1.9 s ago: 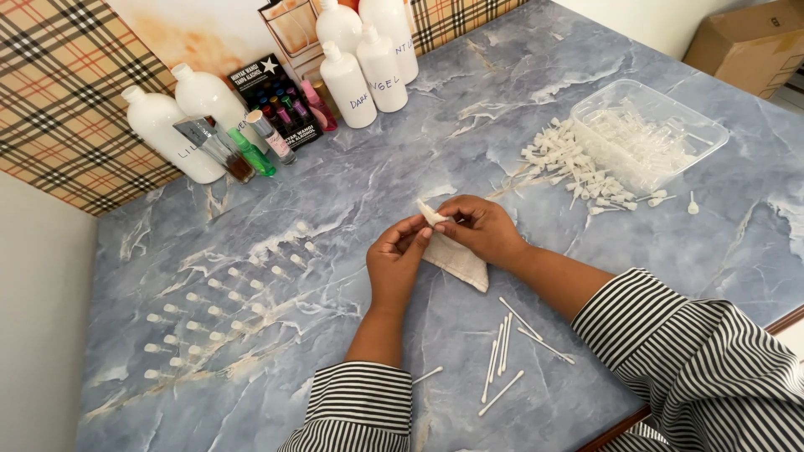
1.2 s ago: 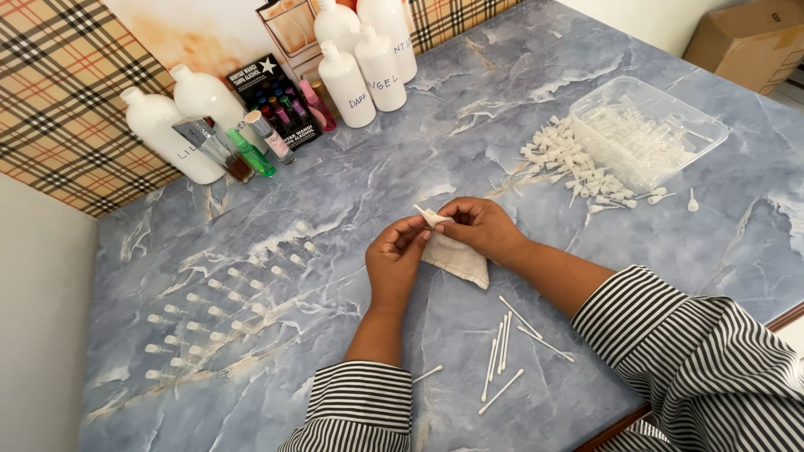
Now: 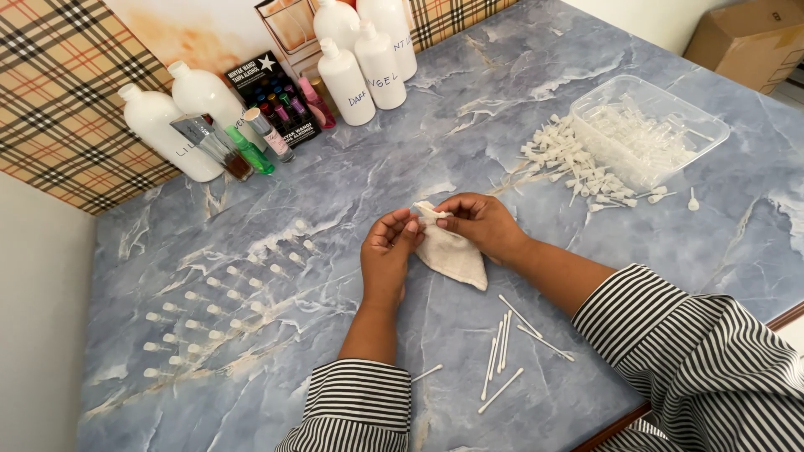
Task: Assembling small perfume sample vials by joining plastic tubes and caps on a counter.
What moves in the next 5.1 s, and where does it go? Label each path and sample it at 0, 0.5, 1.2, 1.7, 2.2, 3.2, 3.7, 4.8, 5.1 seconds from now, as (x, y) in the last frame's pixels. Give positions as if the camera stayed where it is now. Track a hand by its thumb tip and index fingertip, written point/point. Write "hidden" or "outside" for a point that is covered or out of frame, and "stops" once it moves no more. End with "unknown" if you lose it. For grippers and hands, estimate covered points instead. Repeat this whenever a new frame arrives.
small white cloth: (451, 254) (453, 257) (456, 260) (459, 260) (457, 264) (447, 279) stops
clear sample vial tube: (404, 231) (412, 237) (421, 235) (423, 234) (416, 232) (402, 222) (407, 226) stops
white cotton swab: (426, 373) (426, 373) (426, 373) (426, 373) (426, 373) (426, 373) (426, 373) (439, 209) (437, 215)
left hand: (415, 224)/(408, 211) (431, 231)/(416, 215) (439, 235)/(434, 225) (437, 234)/(430, 224) (433, 231)/(423, 220) (411, 225)/(400, 212) (416, 226)/(407, 212) (418, 225)/(412, 214) (420, 227)/(414, 215)
right hand: (435, 224)/(435, 210) (431, 227)/(431, 212) (435, 221)/(434, 219) (437, 217)/(436, 217) (434, 223)/(434, 220) (420, 283)/(418, 271) (414, 373)/(411, 353) (456, 202)/(449, 196) (447, 211)/(443, 205)

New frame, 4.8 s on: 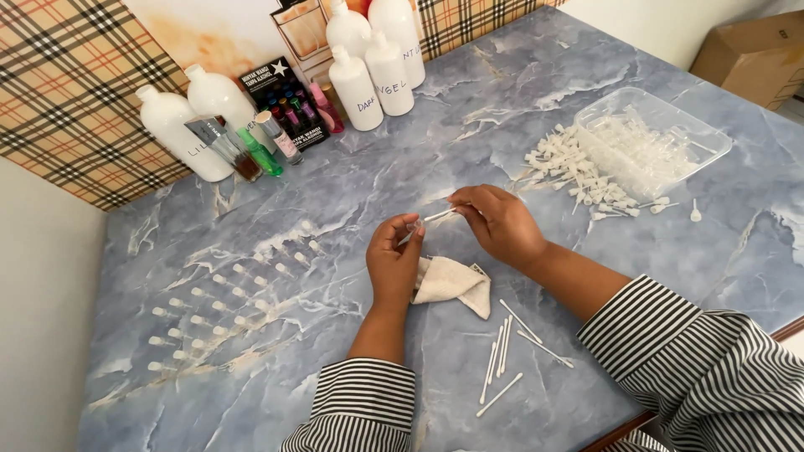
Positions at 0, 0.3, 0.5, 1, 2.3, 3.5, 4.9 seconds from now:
white cotton swab: (442, 213) (440, 219) (438, 223) (432, 227) stops
right hand: (459, 207)/(452, 201) (449, 216)/(446, 210) (449, 219)/(446, 214) (450, 223)/(452, 221) stops

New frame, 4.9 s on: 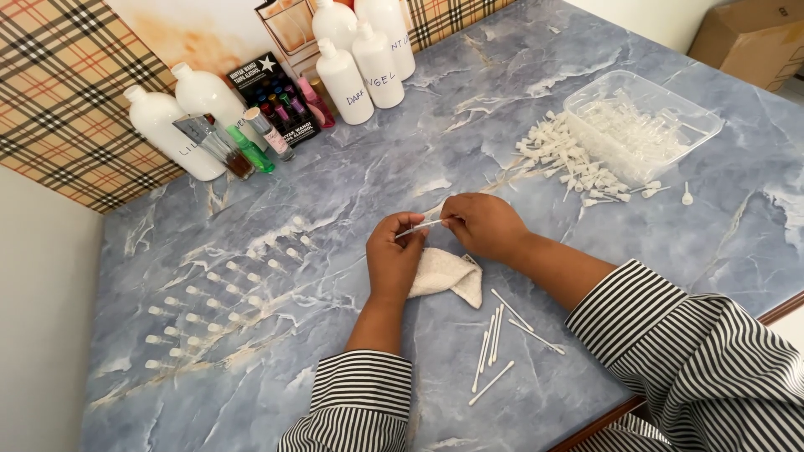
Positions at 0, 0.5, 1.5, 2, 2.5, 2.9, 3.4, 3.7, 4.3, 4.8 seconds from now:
clear sample vial tube: (408, 231) (393, 223) (414, 224) (417, 224) (419, 224) (418, 225) hidden hidden hidden (430, 248)
white cotton swab: (427, 223) (442, 268) (446, 353) stops
left hand: (423, 231)/(420, 218) (401, 219)/(395, 201) (421, 228)/(414, 208) (424, 233)/(416, 208) (428, 235)/(407, 203) (396, 236)/(391, 201) (419, 258)/(430, 265) (418, 257)/(431, 261) (418, 255)/(430, 262) (415, 250)/(432, 257)
right hand: (446, 219)/(446, 219) (437, 280)/(437, 272) (434, 244)/(420, 215) (433, 245)/(422, 215) (433, 246)/(423, 209) (441, 227)/(432, 188) (439, 251)/(438, 252) (438, 249)/(438, 251) (440, 247)/(439, 250) (442, 241)/(437, 243)

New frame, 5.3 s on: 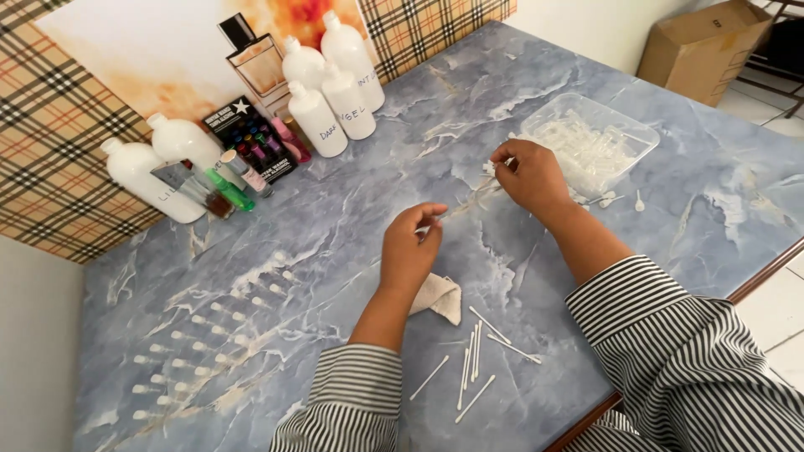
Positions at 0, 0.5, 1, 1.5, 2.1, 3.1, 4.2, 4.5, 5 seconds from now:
clear sample vial tube: (433, 221) (483, 190) (470, 190) (453, 191) (402, 280) hidden hidden hidden hidden
white cotton swab: (428, 378) (428, 378) (428, 378) (428, 378) (428, 378) (428, 378) (409, 260) (389, 253) (390, 255)
white vial cap with stem: hidden hidden hidden (466, 190) (419, 269) hidden (386, 265) (367, 265) (371, 263)
left hand: (438, 227)/(445, 210) (483, 199)/(481, 187) (481, 191)/(482, 191) (462, 189)/(462, 189) (414, 274)/(414, 268) (385, 269)/(386, 263) (383, 265)/(383, 259) (366, 265)/(366, 261) (366, 264)/(370, 259)
right hand: (504, 172)/(496, 166) (503, 183)/(498, 179) (500, 186)/(496, 183) (464, 199)/(463, 194) (423, 276)/(420, 267) (431, 385)/(419, 366) (407, 262)/(402, 261) (392, 255)/(381, 255) (397, 254)/(387, 242)

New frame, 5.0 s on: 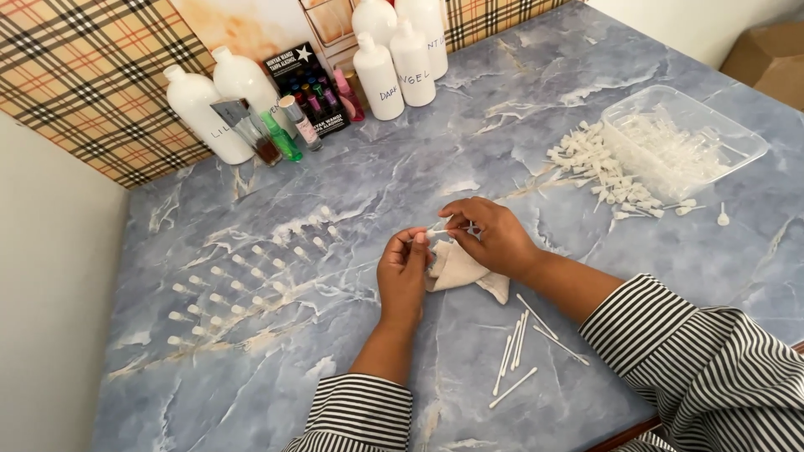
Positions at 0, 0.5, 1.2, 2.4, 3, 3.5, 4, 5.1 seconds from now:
small white cloth: (464, 270) (464, 270) (464, 270) (466, 270) (466, 260) (468, 267) (470, 269) (440, 283)
white cotton swab: (446, 230) (446, 236) (448, 234) (417, 250) hidden hidden hidden hidden
white vial cap with stem: (423, 235) (416, 234) (417, 230) (404, 231) (406, 235) hidden hidden hidden
left hand: (419, 235)/(422, 231) (415, 232)/(419, 230) (419, 234)/(420, 225) (402, 233)/(404, 224) (405, 234)/(403, 221) (438, 240)/(429, 227) (437, 240)/(430, 229) (409, 235)/(399, 231)
right hand: (452, 229)/(444, 215) (448, 237)/(441, 216) (446, 237)/(443, 209) (444, 255)/(443, 251) (456, 229)/(452, 235) (447, 226)/(441, 230) (444, 239)/(442, 232) (437, 289)/(435, 280)

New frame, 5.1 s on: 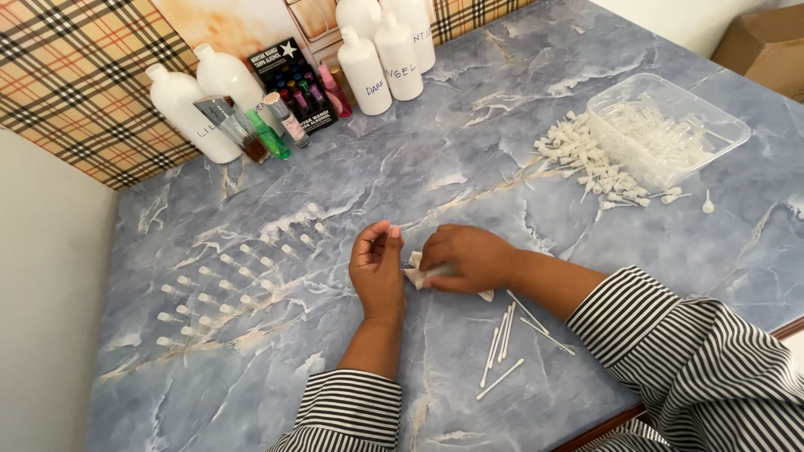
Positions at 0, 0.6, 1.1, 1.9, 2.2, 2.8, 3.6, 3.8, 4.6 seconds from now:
small white cloth: (427, 276) (458, 271) stops
clear sample vial tube: hidden (416, 234) (426, 217) (430, 222) (429, 225) (429, 213) (427, 208) (434, 207) (428, 210)
white vial cap with stem: hidden (424, 224) (434, 193) (433, 208) (435, 210) (429, 200) (439, 199) (441, 196) (427, 198)
left hand: (396, 229)/(386, 226) (430, 232)/(415, 216) (439, 224)/(427, 200) (437, 228)/(433, 215) (436, 229)/(433, 218) (428, 219)/(424, 207) (427, 215)/(415, 195) (428, 213)/(419, 195) (434, 215)/(420, 201)
right hand: (425, 283)/(423, 273) (432, 231)/(422, 218) (438, 200)/(434, 185) (437, 215)/(433, 211) (438, 214)/(438, 214) (441, 218)/(431, 194) (445, 205)/(439, 194) (445, 204)/(440, 186) (438, 218)/(432, 195)

